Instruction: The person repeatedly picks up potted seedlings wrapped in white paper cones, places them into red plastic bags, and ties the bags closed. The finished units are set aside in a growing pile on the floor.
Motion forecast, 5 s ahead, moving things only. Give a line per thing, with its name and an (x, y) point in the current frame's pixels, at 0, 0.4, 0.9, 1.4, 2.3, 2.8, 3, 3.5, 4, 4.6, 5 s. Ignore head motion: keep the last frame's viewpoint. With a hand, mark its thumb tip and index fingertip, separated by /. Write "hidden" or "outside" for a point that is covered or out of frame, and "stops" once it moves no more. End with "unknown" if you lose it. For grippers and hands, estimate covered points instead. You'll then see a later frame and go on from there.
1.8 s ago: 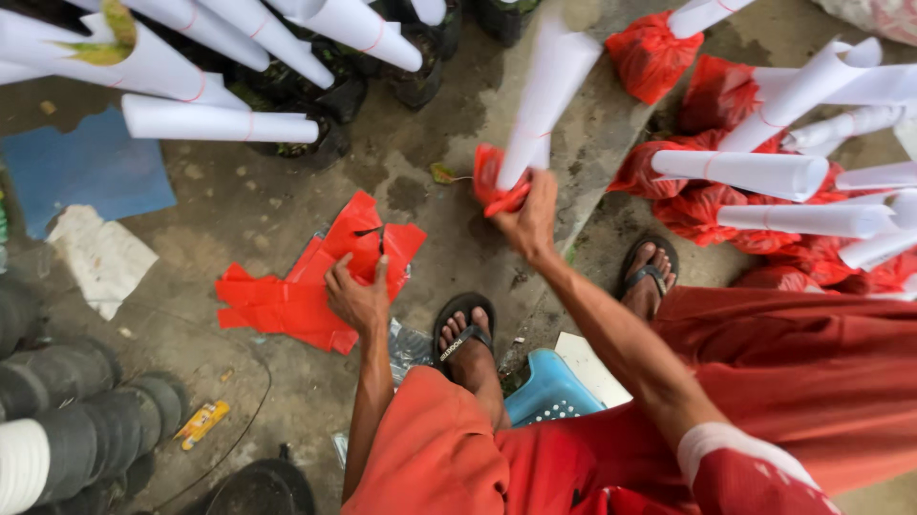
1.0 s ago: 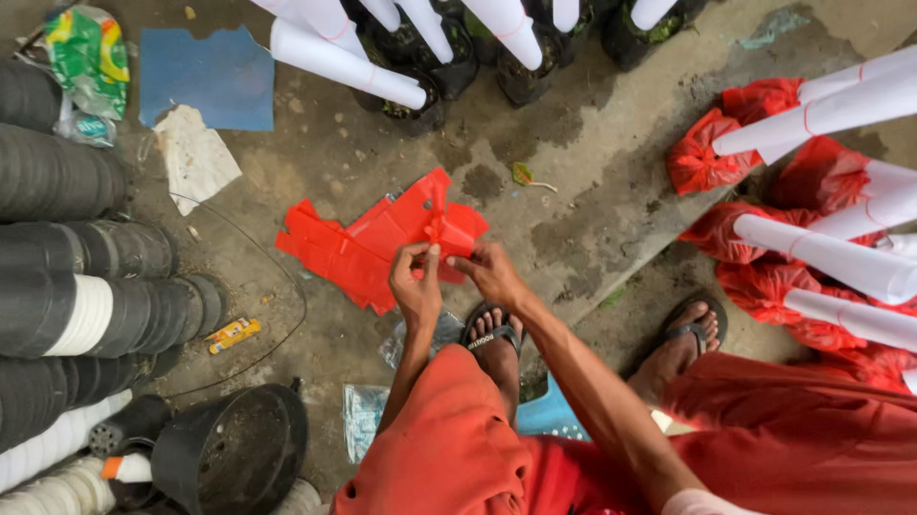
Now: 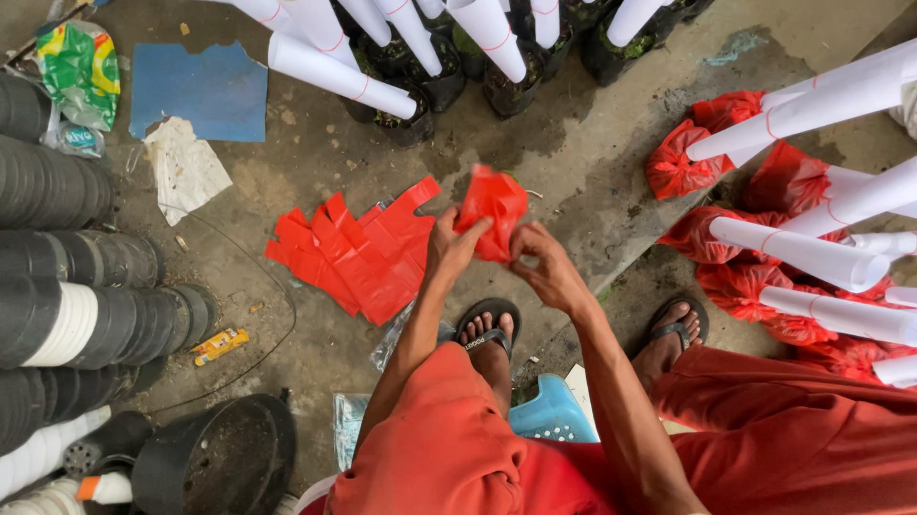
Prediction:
red plastic bag: (493, 212) (503, 216) (496, 233) (521, 227) (517, 205) (502, 221) (499, 219) (475, 241) (520, 234) (530, 217) (528, 216)
potted seedling in white paper cone: (494, 39) (494, 39) (494, 39) (494, 39) (578, 37) (588, 129) (547, 166) (486, 202) (495, 221) (506, 168) (523, 173)
left hand: (481, 217)/(475, 211) (459, 232)/(453, 236) (460, 216)/(454, 204) (487, 223)/(476, 206) (491, 223)/(477, 191) (507, 243)/(491, 194) (514, 242)/(492, 191) (434, 224)/(462, 202) (479, 226)/(476, 211) (486, 195)/(475, 197) (527, 251)/(518, 243)
right hand: (506, 261)/(520, 249) (559, 229)/(562, 224) (555, 227)/(539, 228) (563, 216)/(573, 223) (566, 110)/(564, 119) (576, 212)/(564, 220) (559, 221)/(550, 232) (520, 233)/(510, 239) (546, 229)/(547, 246) (585, 191)/(594, 196) (557, 228)/(557, 222)

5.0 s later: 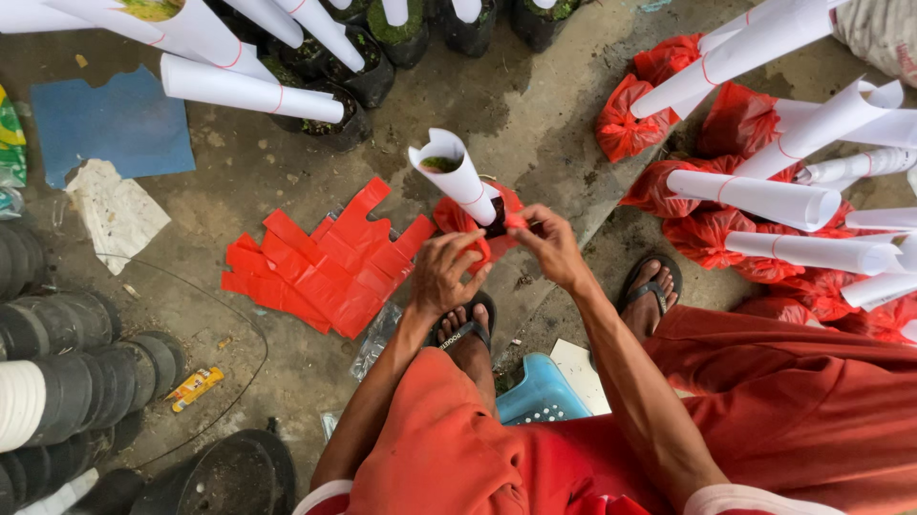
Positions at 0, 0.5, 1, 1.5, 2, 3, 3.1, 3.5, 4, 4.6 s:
potted seedling in white paper cone: (464, 186) (457, 175) (459, 174) (462, 172) (473, 172) (479, 174) (487, 176) (476, 174) (476, 175) (473, 183)
left hand: (485, 260)/(475, 253) (485, 225)/(476, 205) (488, 233)/(478, 210) (482, 235)/(475, 223) (481, 232)/(475, 230) (477, 230)/(481, 233) (486, 229)/(488, 232) (491, 236)/(487, 227) (488, 237)/(485, 226) (493, 241)/(479, 237)
right hand: (513, 230)/(512, 223) (513, 243)/(507, 235) (501, 217)/(506, 219) (488, 235)/(487, 233) (493, 238)/(485, 243) (526, 212)/(530, 221) (527, 218)/(530, 222) (509, 240)/(506, 232) (501, 252)/(495, 241) (497, 234)/(501, 233)

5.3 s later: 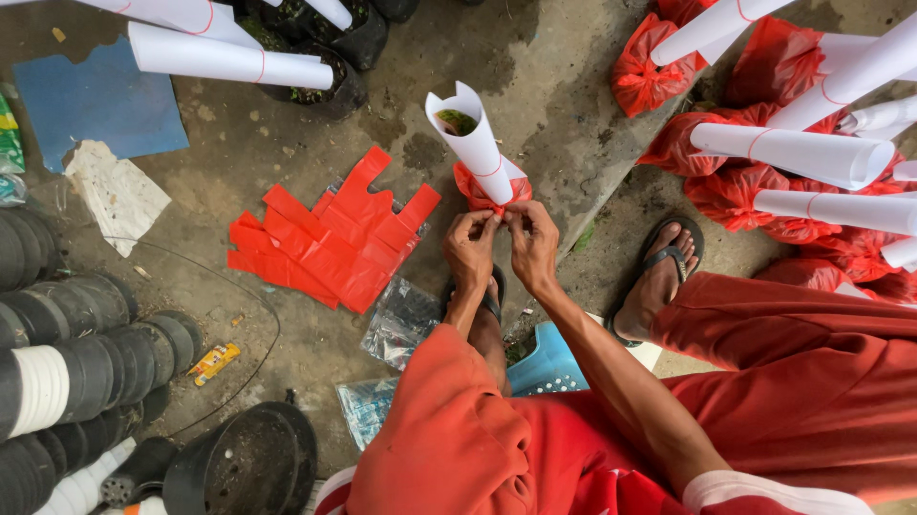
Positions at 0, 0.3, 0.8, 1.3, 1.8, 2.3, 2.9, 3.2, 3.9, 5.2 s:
red plastic bag: (491, 192) (491, 192) (496, 194) (488, 202) (606, 133) (597, 130) stops
potted seedling in white paper cone: (480, 154) (482, 160) (491, 159) (479, 157) (659, 94) (653, 84) stops
red plastic bag: hidden hidden hidden hidden (384, 241) (359, 220) (370, 231) (443, 210) (479, 221) (457, 205)
stack of flat red plastic bags: (331, 236) (331, 236) (331, 236) (331, 236) (331, 236) (331, 236) (331, 236) (313, 253) (325, 246) (325, 246)
left hand: (497, 216)/(489, 213) (499, 221)/(492, 213) (497, 216)/(491, 215) (476, 230)/(477, 231) (394, 244)/(374, 249) (356, 244)/(353, 237) (356, 249)/(362, 251) (282, 260)/(283, 265) (464, 212)/(464, 221) (438, 238)/(432, 229)
right hand: (511, 212)/(513, 209) (510, 213)/(507, 215) (531, 188)/(534, 184) (475, 231)/(518, 164) (581, 152)/(644, 126) (453, 236)/(459, 224) (391, 242)/(399, 247) (484, 196)/(489, 201) (475, 234)/(482, 229) (495, 215)/(496, 191)

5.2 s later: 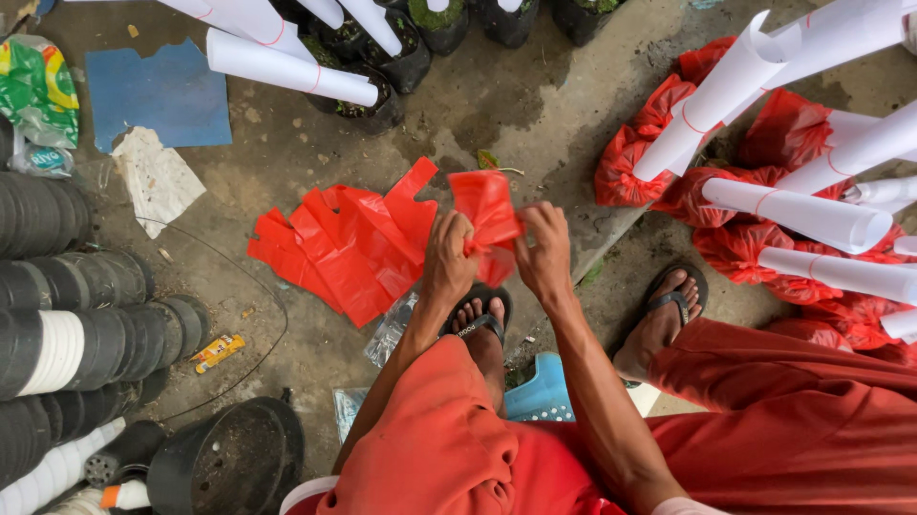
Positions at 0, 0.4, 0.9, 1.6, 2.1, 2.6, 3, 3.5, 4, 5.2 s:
red plastic bag: (484, 217) (488, 231) (515, 197) (511, 191) (472, 203) (475, 225) (478, 202) (481, 232) (460, 213) (519, 183)
leafy potted seedling in white paper cone: (587, 6) (587, 6) (587, 6) outside (549, 140) (511, 173) (599, 180) (592, 187) (542, 193) (590, 189)
left hand: (462, 246)/(459, 237) (440, 226)/(448, 204) (480, 211)/(462, 188) (471, 219)/(477, 197) (489, 223)/(459, 179) (501, 247)/(482, 195) (499, 238)/(468, 201) (463, 228)/(460, 187) (458, 223)/(477, 186) (502, 251)/(507, 246)
right hand: (519, 231)/(523, 208) (547, 228)/(535, 218) (560, 141)/(571, 143) (591, 85)/(599, 99) (545, 203)/(556, 220) (540, 219)/(547, 234) (548, 214)/(549, 228) (543, 220)/(531, 216) (519, 227)/(509, 227) (553, 205)/(555, 225)

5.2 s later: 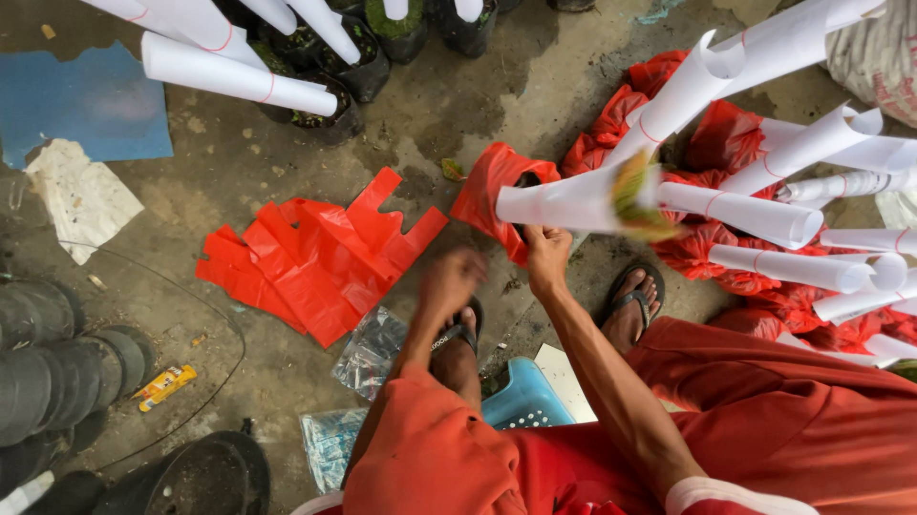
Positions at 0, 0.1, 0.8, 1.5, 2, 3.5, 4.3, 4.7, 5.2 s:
red plastic bag: (494, 197) (504, 187) (490, 211) (509, 234) (509, 235) (486, 203) (481, 197) (495, 202) (495, 203)
leafy potted seedling in white paper cone: (566, 203) (526, 239) (461, 221) (480, 195) (486, 199) (461, 229) (461, 231) (457, 226) (463, 241)
left hand: (481, 266)/(485, 261) (446, 213)/(450, 210) (468, 201)/(457, 193) (461, 211)/(452, 204) (478, 207)/(471, 205) (435, 193)/(424, 198) (451, 171)/(443, 163) (460, 173)/(469, 173) (495, 189)/(475, 143)
right hand: (529, 218)/(532, 238) (528, 221)/(536, 239) (520, 221)/(518, 211) (559, 224)/(560, 216) (544, 247)/(547, 216) (518, 170)/(520, 178) (492, 186)/(500, 179) (509, 175)/(503, 159) (489, 181)/(485, 179)

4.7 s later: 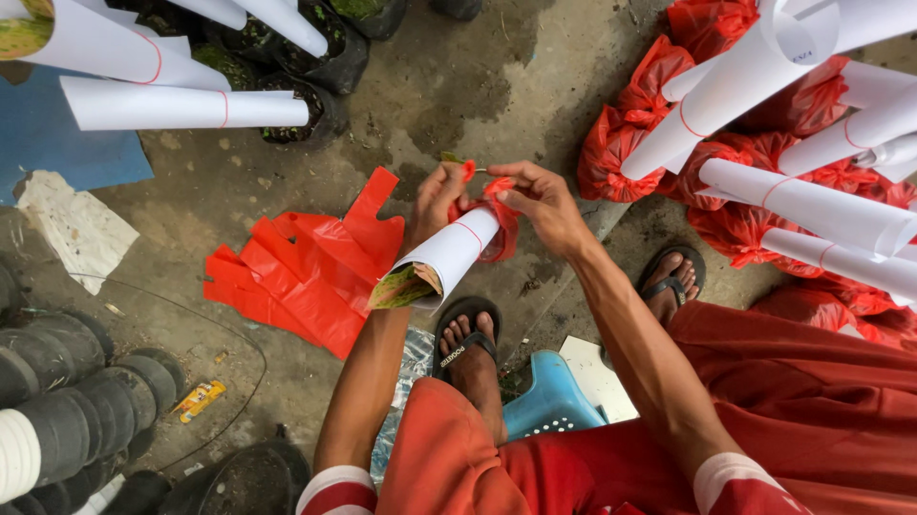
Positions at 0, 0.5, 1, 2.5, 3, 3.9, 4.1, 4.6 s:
red plastic bag: (490, 222) (490, 224) (488, 249) (493, 234) (494, 251) (490, 247) (497, 244) (504, 249)
leafy potted seedling in white paper cone: (450, 252) (457, 269) (472, 343) (461, 277) (453, 270) (434, 274) (460, 263) (454, 271)
left hand: (450, 190)/(460, 188) (489, 208)/(464, 153) (489, 262)/(467, 227) (465, 197)/(463, 211) (474, 222)/(451, 167) (479, 224)/(466, 205) (489, 240)/(492, 221) (490, 233)/(481, 227)
right hand: (503, 192)/(495, 174) (481, 200)/(477, 198) (497, 238)/(509, 240) (512, 204)/(505, 213) (487, 223)/(481, 216) (486, 208)/(489, 223) (497, 202)/(498, 215) (511, 211)/(518, 200)

